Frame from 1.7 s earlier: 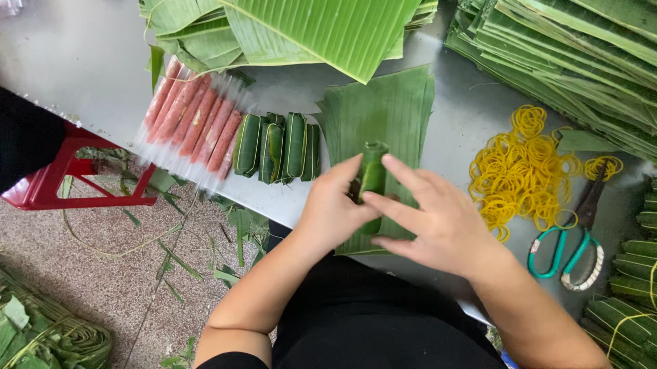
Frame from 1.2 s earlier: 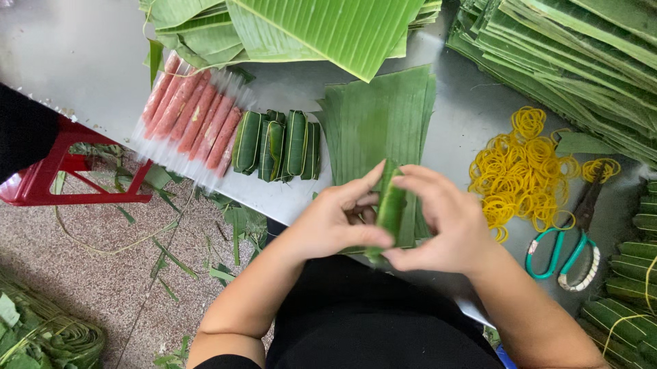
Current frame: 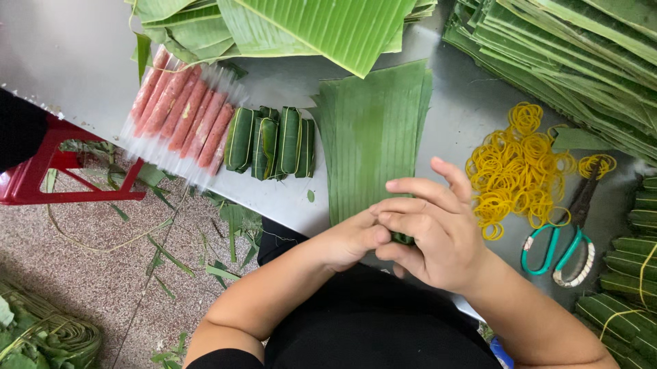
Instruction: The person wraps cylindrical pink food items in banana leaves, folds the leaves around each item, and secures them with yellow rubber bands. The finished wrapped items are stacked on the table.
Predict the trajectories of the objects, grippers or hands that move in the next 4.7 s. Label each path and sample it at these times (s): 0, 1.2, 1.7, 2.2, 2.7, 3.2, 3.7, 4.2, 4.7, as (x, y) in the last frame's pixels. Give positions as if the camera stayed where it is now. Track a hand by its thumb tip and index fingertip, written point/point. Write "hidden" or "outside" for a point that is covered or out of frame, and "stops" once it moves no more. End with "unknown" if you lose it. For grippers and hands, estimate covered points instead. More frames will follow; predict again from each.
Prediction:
banana leaf parcel: (401, 236) (413, 228) (393, 219) (355, 202) (365, 202) (346, 190) (367, 222) (376, 217) (339, 231)
yellow rubber band: hidden hidden hidden (406, 208) (377, 203) (355, 224) (393, 184) (399, 214) hidden
left hand: (383, 234)/(424, 229) (415, 250)/(410, 190) (395, 263)/(380, 170) (352, 249)/(359, 156) (366, 239)/(357, 167) (330, 213)/(367, 157) (381, 245)/(342, 199) (386, 270)/(379, 166) (341, 277)/(351, 180)
right hand: (372, 248)/(384, 216) (422, 196)/(405, 197) (506, 147)/(511, 145) (395, 198)/(392, 198) (391, 225)/(389, 229) (373, 261)/(370, 237) (387, 204)/(378, 165) (395, 228)/(373, 185) (393, 185)/(374, 187)

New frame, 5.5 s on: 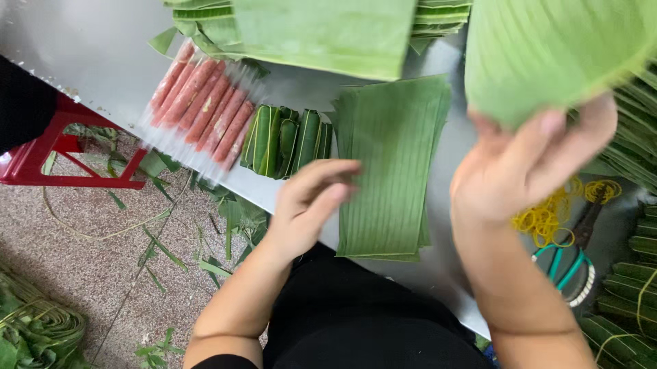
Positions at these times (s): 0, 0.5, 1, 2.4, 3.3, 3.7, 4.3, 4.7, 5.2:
large ribbed banana leaf: (554, 51) (530, 127) (508, 113) (388, 22) stops
torn banana leaf piece: hidden hidden (267, 98) (201, 99) (386, 247) (420, 165) (401, 178) stops
pink meat stick in plastic: hidden hidden hidden hidden (200, 95) (200, 95) (210, 89) (371, 205) (408, 214)
left hand: (340, 193)/(349, 166) (415, 168)/(418, 136) (265, 146)/(279, 148) (251, 186)/(239, 160) (390, 258)/(385, 245) (303, 171)/(298, 147) (209, 105)/(188, 73) (361, 208)/(365, 189) (377, 206)/(361, 216)
right hand: (546, 119)/(584, 98) (490, 224)/(497, 180) (492, 186)/(517, 160) (416, 43)/(379, 57) (402, 216)/(422, 219) (426, 216)/(417, 194) (379, 233)/(375, 208) (408, 218)/(391, 198) (433, 217)/(432, 232)

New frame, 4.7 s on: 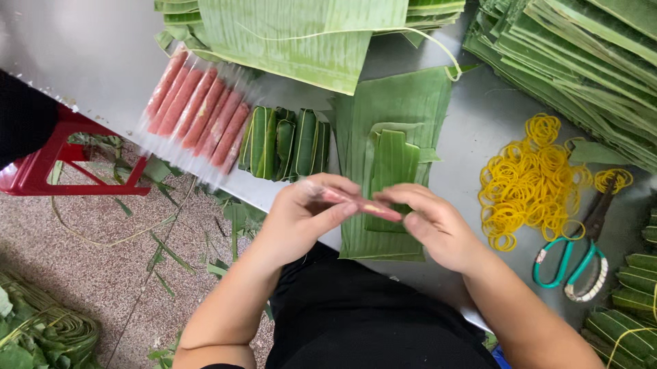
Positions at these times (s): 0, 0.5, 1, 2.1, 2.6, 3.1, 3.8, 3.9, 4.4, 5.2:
dark banana leaf wrapper: (361, 164) (361, 164) (361, 164) (361, 164) (398, 148) (396, 147) (394, 161) (393, 159) (394, 134) (399, 185)
torn banana leaf piece: (394, 172) (394, 172) (406, 175) (398, 161) (392, 188) (390, 180) hidden hidden hidden hidden
pink meat stick in plastic: (359, 203) (402, 211) (402, 198) (381, 172) hidden hidden hidden hidden hidden hidden
left hand: (352, 206)/(356, 187) (372, 204)/(356, 215) (382, 225)/(382, 196) (390, 253)/(395, 232) (385, 222)/(386, 210) (386, 213)/(385, 201) (384, 191)/(379, 173) (382, 172)/(376, 159) (375, 146)/(383, 124) (411, 200)/(414, 158)
right hand: (402, 215)/(384, 196) (430, 213)/(430, 229) (409, 233)/(409, 205) (418, 194)/(410, 175) (407, 234)/(412, 205) (402, 217)/(400, 190) (403, 188)/(403, 165) (401, 176)/(403, 155) (407, 151)/(405, 131) (429, 177)/(416, 138)

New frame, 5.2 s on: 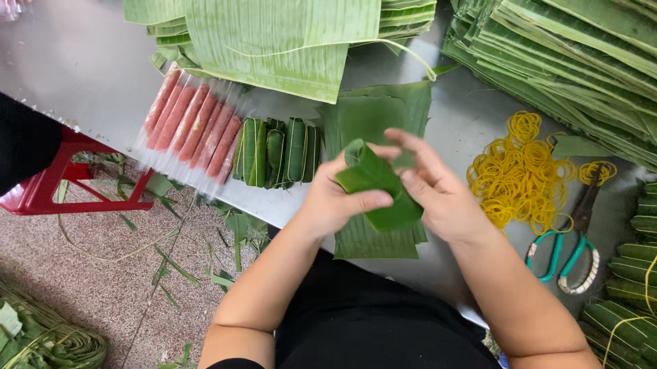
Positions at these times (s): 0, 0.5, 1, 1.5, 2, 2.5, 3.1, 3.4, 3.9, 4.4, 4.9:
dark banana leaf wrapper: (377, 187) (369, 182) (377, 226) (379, 250) (377, 215) (398, 228) (402, 231) (387, 226) (359, 216) (341, 206) (338, 193)
yellow rubber band: hidden hidden hidden hidden hidden hidden hidden hidden hidden (363, 207) (354, 229)
left hand: (388, 201)/(388, 159) (382, 203)/(374, 161) (371, 259)/(367, 177) (362, 248)/(396, 215) (375, 253)/(374, 187) (385, 251)/(399, 197) (403, 273)/(390, 191) (387, 269)/(377, 184) (342, 260)/(366, 172) (320, 247)/(348, 169) (358, 243)/(327, 155)
right hand: (404, 177)/(391, 139) (370, 238)/(363, 197) (381, 261)/(377, 209) (371, 250)/(367, 236) (382, 232)/(385, 201) (411, 209)/(400, 200) (463, 169)/(468, 160) (519, 154)/(527, 153) (384, 204)/(384, 205) (372, 216)/(377, 212) (376, 261)/(381, 259)

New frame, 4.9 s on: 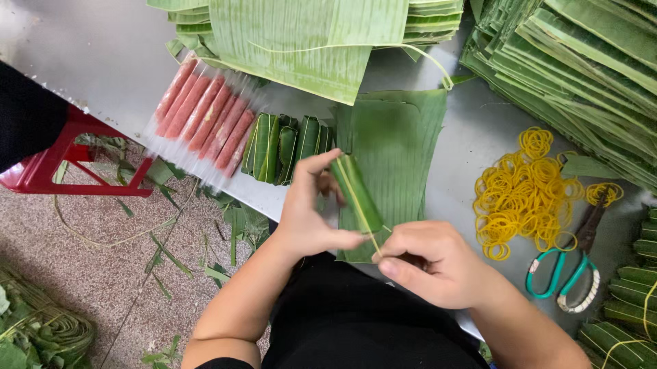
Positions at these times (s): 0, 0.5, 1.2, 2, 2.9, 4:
dark banana leaf wrapper: (356, 195) (321, 195) (387, 212) (309, 193) hidden (295, 159)
yellow rubber band: (370, 232) (369, 238) (406, 232) hidden hidden hidden
large ribbed banana leaf: (370, 23) (370, 23) (370, 23) (370, 23) (286, 167) (278, 179)
left hand: (373, 246)/(349, 156) (355, 238)/(307, 154) (404, 248)/(369, 171) (309, 233)/(303, 152) (272, 164)/(284, 128) (292, 196)/(316, 157)
right hand: (390, 265)/(395, 264) (418, 297)/(394, 290) (393, 262)/(393, 221) (399, 146)/(384, 148) (376, 216)/(366, 230) (388, 87)/(388, 72)

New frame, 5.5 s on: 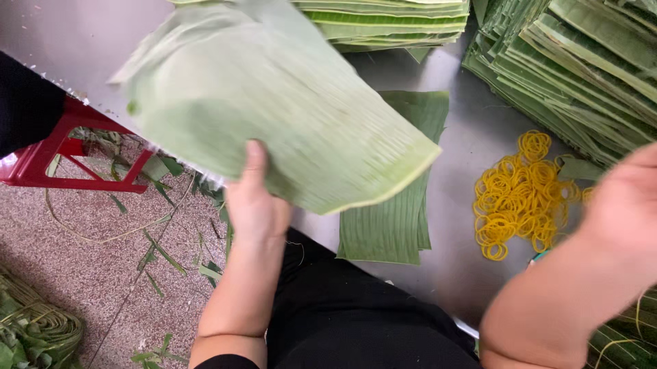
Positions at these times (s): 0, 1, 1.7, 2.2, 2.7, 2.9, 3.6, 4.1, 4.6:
large pale banana leaf: (277, 108) (325, 116) (398, 28) (377, 39) stops
layered banana leaf pieces: hidden hidden (180, 176) (372, 232) (377, 256) (393, 239) (384, 184) (392, 188) (392, 188)
pink meat stick in plastic: (207, 101) (207, 101) (207, 101) (207, 101) (207, 101) (207, 101) (208, 91) (356, 212) (392, 216)
left hand: (253, 146)/(242, 124) (265, 187)/(286, 180) (213, 196)/(223, 162) (343, 178)/(373, 181) (388, 261)/(376, 251) (388, 252)/(384, 236) (218, 115)/(210, 109) (348, 223)/(351, 198) (366, 212)/(354, 221)

